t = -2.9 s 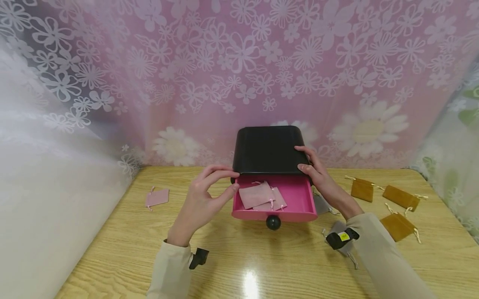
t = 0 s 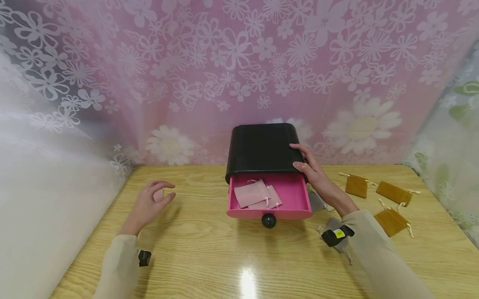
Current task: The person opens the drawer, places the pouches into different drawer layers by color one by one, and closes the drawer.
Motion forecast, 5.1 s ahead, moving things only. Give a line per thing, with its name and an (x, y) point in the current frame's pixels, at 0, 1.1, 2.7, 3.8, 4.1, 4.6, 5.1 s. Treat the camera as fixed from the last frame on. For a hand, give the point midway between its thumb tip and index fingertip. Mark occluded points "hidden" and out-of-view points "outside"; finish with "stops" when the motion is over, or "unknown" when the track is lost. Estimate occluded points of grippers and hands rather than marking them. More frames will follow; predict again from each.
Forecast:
pink drawstring pouch: hidden (156, 196) (159, 198) (163, 189) (164, 184) (169, 176) (183, 172)
left hand: (181, 191) (163, 199) (164, 201) (167, 190) (169, 187) (175, 180) (187, 178)

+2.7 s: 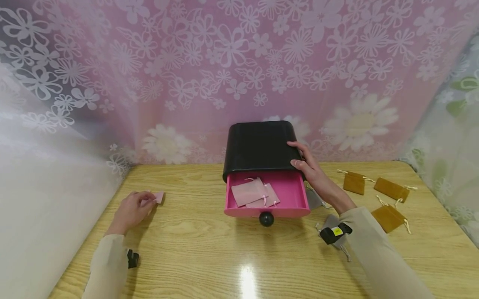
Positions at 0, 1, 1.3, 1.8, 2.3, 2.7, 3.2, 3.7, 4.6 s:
pink drawstring pouch: (156, 198) (159, 188) (160, 184) (165, 175) (179, 171) (187, 172) (197, 170) (211, 173) (241, 182)
left hand: (162, 201) (164, 189) (166, 186) (172, 179) (183, 177) (190, 178) (200, 178) (214, 181) (242, 191)

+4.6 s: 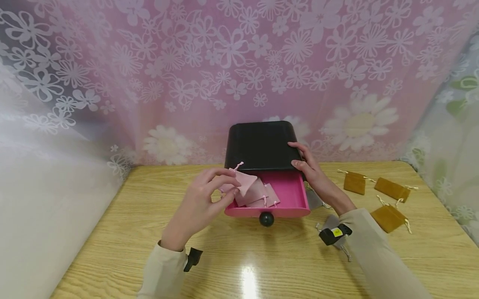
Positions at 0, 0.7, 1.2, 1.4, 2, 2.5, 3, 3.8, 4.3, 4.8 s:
pink drawstring pouch: (241, 183) (252, 191) stops
left hand: (242, 191) (253, 199) (254, 197) (253, 197) (251, 200) (259, 215) (266, 224) (273, 221) (273, 219) (274, 216)

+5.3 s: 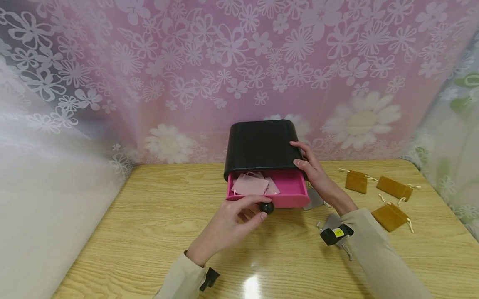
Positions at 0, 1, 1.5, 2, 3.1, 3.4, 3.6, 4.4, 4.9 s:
pink drawer with black knob: (269, 194) (268, 188) (268, 186) (268, 184) (269, 179) stops
left hand: (274, 209) (273, 201) (272, 197) (272, 194) (271, 186) (271, 185) (271, 184) (244, 160) (241, 148)

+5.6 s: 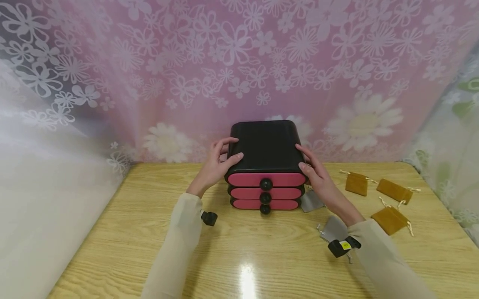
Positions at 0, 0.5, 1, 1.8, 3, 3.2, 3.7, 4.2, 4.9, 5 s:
pink drawer with black knob: (266, 193) (266, 193) (266, 193) (266, 193) (266, 194) (267, 197) (267, 199) (267, 201) (268, 204) (268, 205)
right hand: (303, 153) (308, 169) (307, 190) (276, 201) (271, 201) (271, 205) (272, 208) (272, 214) (272, 223) (272, 224)

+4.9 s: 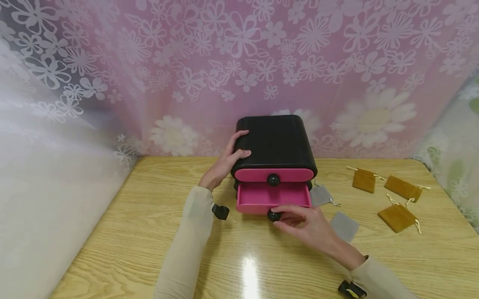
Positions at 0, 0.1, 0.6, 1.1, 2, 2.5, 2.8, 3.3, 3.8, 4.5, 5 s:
right hand: (278, 219) (278, 220) (280, 226) (280, 231) (281, 237) (282, 237) (291, 238) (315, 235) (329, 229) (341, 223) (341, 229)

